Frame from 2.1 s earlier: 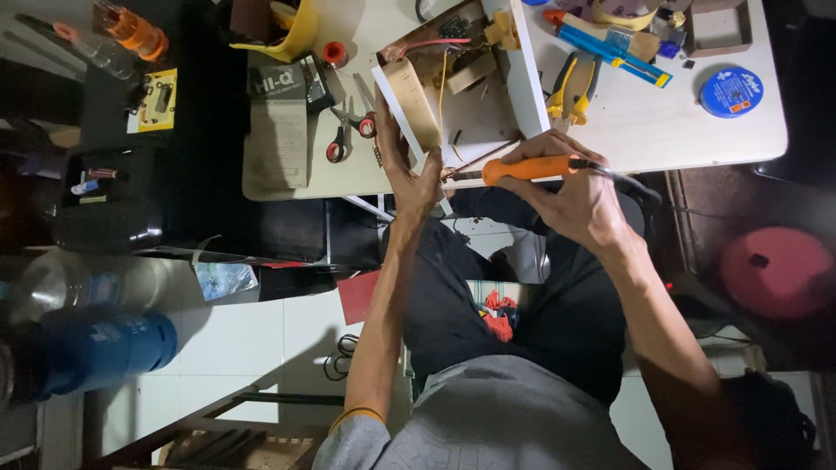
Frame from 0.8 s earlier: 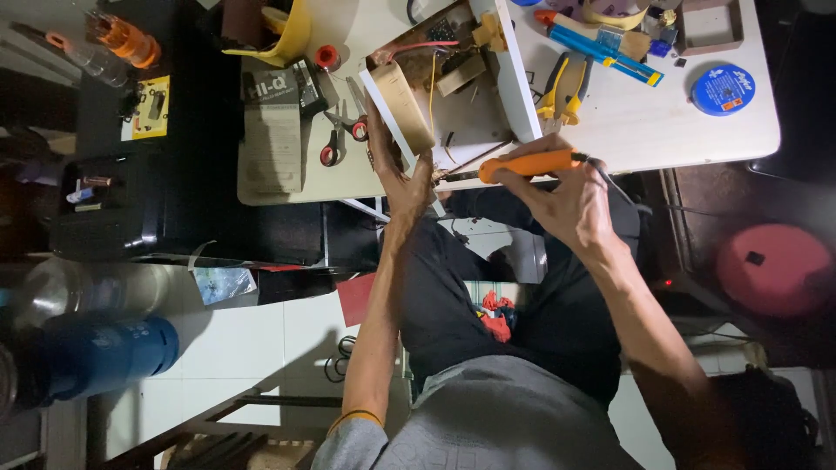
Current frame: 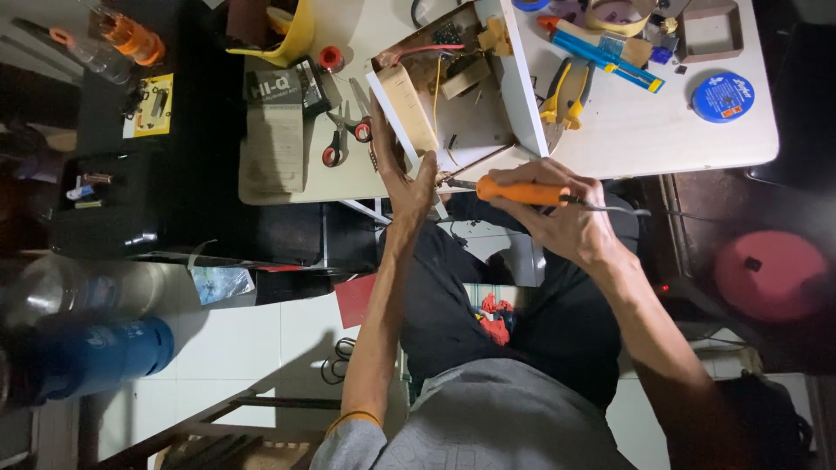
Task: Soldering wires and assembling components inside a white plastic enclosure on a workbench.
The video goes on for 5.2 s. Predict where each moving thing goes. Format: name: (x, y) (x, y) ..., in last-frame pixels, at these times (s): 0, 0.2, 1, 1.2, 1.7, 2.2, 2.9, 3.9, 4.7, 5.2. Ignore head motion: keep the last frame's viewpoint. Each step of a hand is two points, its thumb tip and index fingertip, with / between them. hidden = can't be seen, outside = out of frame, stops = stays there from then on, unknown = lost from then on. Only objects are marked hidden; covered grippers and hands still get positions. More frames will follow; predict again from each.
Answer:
orange-handled soldering iron: (515, 192) (514, 202) (523, 179) (522, 181) (527, 203) (513, 245) (518, 239) (510, 237) stops
left hand: (434, 156)/(373, 97) (434, 159)/(372, 97) (435, 157)/(374, 98) (434, 155)/(371, 100) (433, 154)/(377, 102) (438, 150)/(378, 101) (431, 139)/(377, 89) stops
right hand: (486, 199)/(495, 181) (486, 210)/(496, 189) (506, 194)/(501, 177) (502, 188)/(515, 172) (515, 196)/(526, 187) (495, 247)/(500, 236) (506, 240)/(510, 233) (500, 240)/(504, 234) stops

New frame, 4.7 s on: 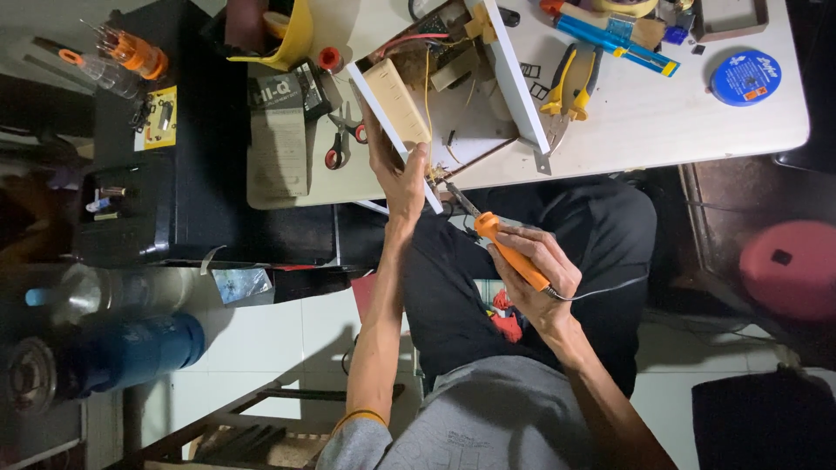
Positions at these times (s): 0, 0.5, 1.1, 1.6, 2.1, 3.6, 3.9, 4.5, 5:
orange-handled soldering iron: (503, 243) (504, 239) (504, 241) (504, 238) (491, 247) (502, 246) (512, 231) (506, 225) (490, 226)
right hand: (490, 246)/(497, 239) (491, 244)/(498, 237) (490, 242)/(499, 237) (493, 242)/(502, 237) (488, 256)/(486, 248) (492, 253)/(501, 244) (498, 234)/(507, 225) (516, 227)/(515, 220) (505, 225)/(500, 228)

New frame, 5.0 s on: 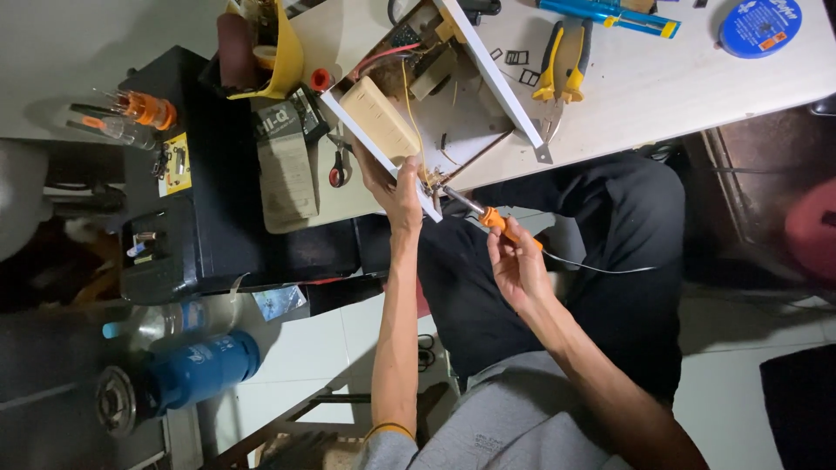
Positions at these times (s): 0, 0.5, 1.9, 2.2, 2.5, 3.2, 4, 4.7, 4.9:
right hand: (512, 221)/(508, 224) (531, 212)/(520, 221) (513, 212)/(503, 220) (511, 215)/(503, 222) (511, 216)/(501, 224) (502, 214)/(491, 221) (533, 213)/(521, 220) stops

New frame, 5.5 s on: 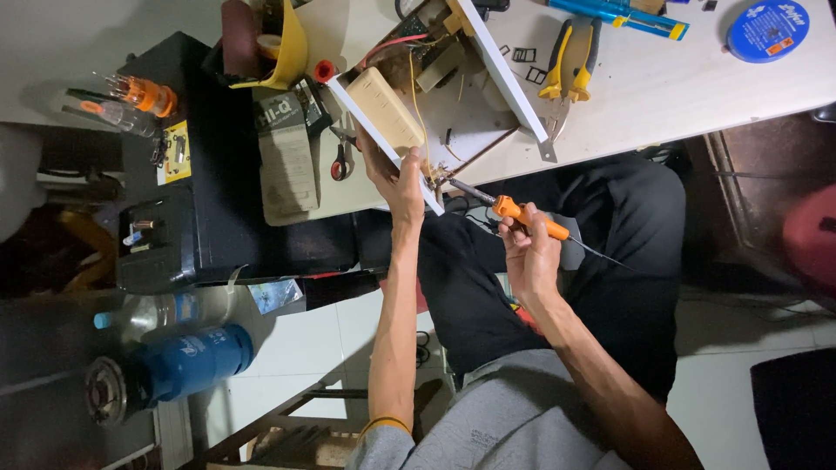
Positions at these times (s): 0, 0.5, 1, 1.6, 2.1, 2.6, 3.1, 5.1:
orange-handled soldering iron: (512, 211) (514, 214) (515, 241) (488, 237) (492, 243) (495, 238) (503, 235) outside
left hand: (420, 148)/(359, 113) (419, 148)/(358, 110) (408, 126)/(354, 95) (412, 124)/(371, 96) (411, 121)/(378, 87) (404, 124)/(380, 96) (386, 167)/(359, 148) (320, 334)/(330, 320)
right hand: (533, 208)/(526, 212) (531, 209)/(526, 206) (512, 241)/(513, 226) (480, 243)/(479, 225) (486, 248)/(484, 230) (490, 242)/(487, 224) (499, 237)/(499, 220) outside

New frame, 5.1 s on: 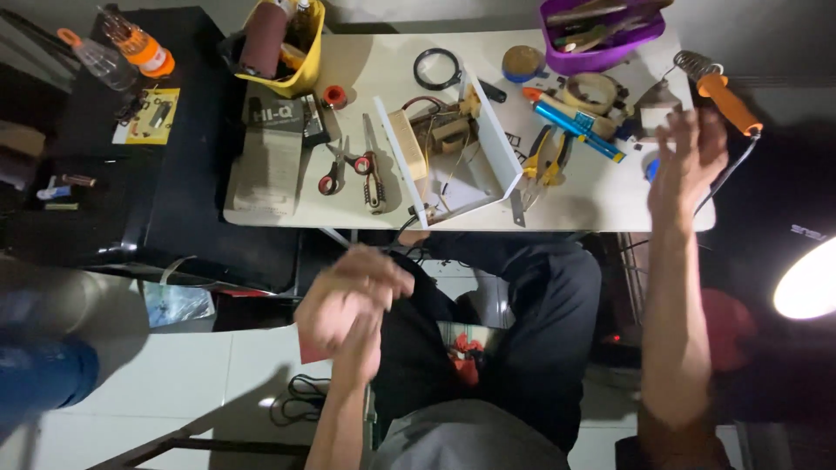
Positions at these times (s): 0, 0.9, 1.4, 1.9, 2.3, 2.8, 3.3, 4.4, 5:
left hand: (380, 309)/(382, 300) (412, 141)/(401, 104) (399, 150)/(401, 110) stops
right hand: (686, 113)/(689, 114) (438, 207)/(437, 203) stops

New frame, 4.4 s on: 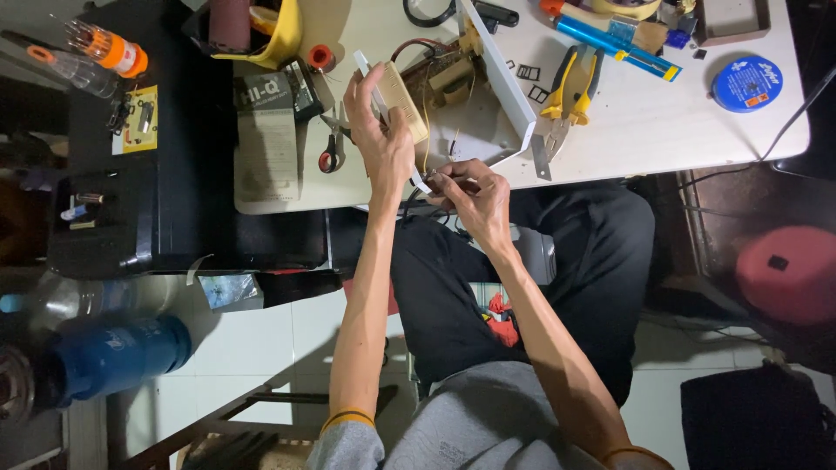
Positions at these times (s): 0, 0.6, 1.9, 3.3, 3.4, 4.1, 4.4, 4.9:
left hand: (391, 110)/(382, 70) (392, 109)/(386, 70) (389, 110)/(378, 73) (464, 193)/(473, 200) (465, 199)/(472, 199) (444, 175)/(445, 168) (447, 177)/(444, 167) (440, 172)/(440, 166)
right hand: (437, 174)/(439, 176) (440, 174)/(440, 173) (441, 177)/(443, 176) (458, 174)/(456, 166) (457, 174)/(453, 159) (471, 172)/(473, 165) (599, 103)/(576, 96) (585, 100)/(583, 100)

